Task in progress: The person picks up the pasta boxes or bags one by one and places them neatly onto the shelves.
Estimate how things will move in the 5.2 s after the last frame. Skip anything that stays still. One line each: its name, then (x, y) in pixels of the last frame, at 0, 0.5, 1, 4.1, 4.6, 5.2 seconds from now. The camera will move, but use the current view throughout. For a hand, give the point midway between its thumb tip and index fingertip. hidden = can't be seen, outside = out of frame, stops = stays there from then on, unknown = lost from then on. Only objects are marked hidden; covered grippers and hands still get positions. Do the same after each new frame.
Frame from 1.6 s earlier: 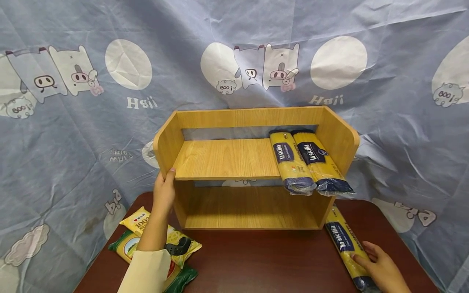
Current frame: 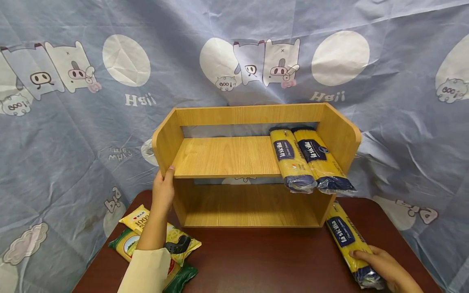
yellow and navy La Sicilia spaghetti pack: (350, 243) (347, 240) (346, 237) hidden (383, 201) (388, 199)

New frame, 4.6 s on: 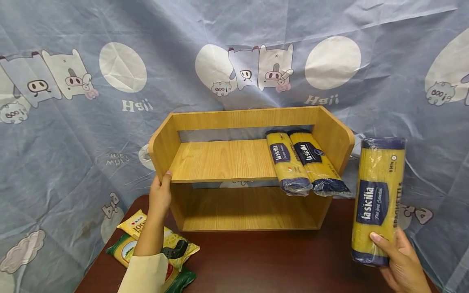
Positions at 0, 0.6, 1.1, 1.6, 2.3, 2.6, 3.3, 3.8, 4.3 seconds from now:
yellow and navy La Sicilia spaghetti pack: (377, 202) (382, 200) (369, 199) (345, 195) (310, 198) (296, 202) (269, 202) (266, 200) (265, 195)
right hand: (381, 224) (384, 222) (374, 221) (353, 218) (321, 220) (310, 222) (286, 222) (281, 217) (279, 213)

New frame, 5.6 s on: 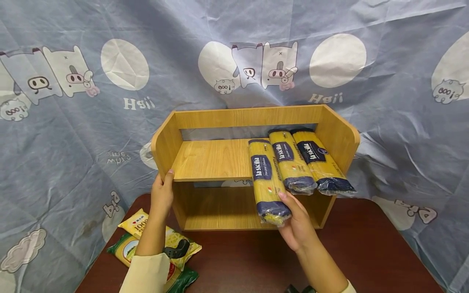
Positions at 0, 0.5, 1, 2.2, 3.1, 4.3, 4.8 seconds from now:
yellow and navy La Sicilia spaghetti pack: (267, 177) (266, 177) (267, 176) (264, 161) stops
left hand: (177, 168) (177, 168) (176, 168) (176, 168) (172, 175) (158, 217) (153, 237)
right hand: (282, 189) (283, 198) (275, 208) (268, 188) (276, 206) (349, 165) (355, 140)

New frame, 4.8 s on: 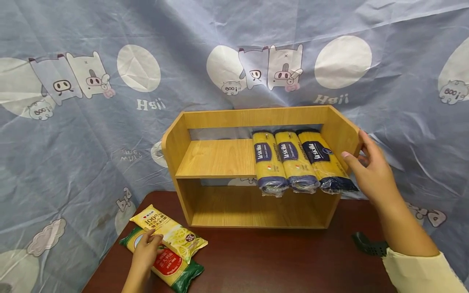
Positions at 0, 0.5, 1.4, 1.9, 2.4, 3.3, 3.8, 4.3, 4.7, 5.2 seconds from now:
light yellow 100% durum pasta bag: (169, 232) (169, 232) (170, 230) (168, 230) (165, 229) (160, 225) stops
left hand: (162, 231) (162, 237) (170, 241) (169, 233) (164, 226) (155, 224) (154, 223) (163, 222) stops
right hand: (357, 140) (352, 132) (356, 135) stops

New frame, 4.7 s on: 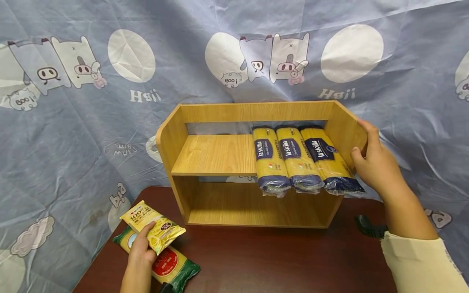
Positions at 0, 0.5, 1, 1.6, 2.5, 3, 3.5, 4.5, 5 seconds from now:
light yellow 100% durum pasta bag: (152, 225) (151, 222) (147, 218) (147, 211) (145, 203) (145, 200) (158, 202) (207, 205) (213, 202)
left hand: (160, 220) (160, 221) (156, 217) (157, 212) (159, 208) (160, 206) (172, 211) (213, 209) (220, 203)

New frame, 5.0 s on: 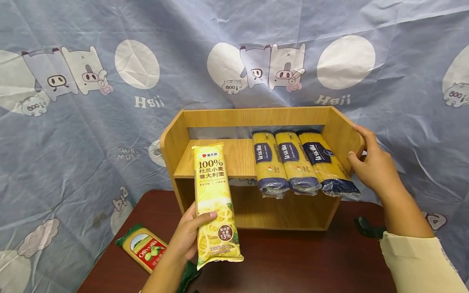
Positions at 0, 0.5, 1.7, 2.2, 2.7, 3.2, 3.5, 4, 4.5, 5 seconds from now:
light yellow 100% durum pasta bag: (215, 203) (219, 194) (222, 179) (223, 179) (225, 177) (233, 170) (237, 166) (241, 163) stops
left hand: (221, 204) (224, 195) (212, 190) (217, 204) (220, 199) (228, 189) (232, 184) (238, 181) (235, 182) (228, 187)

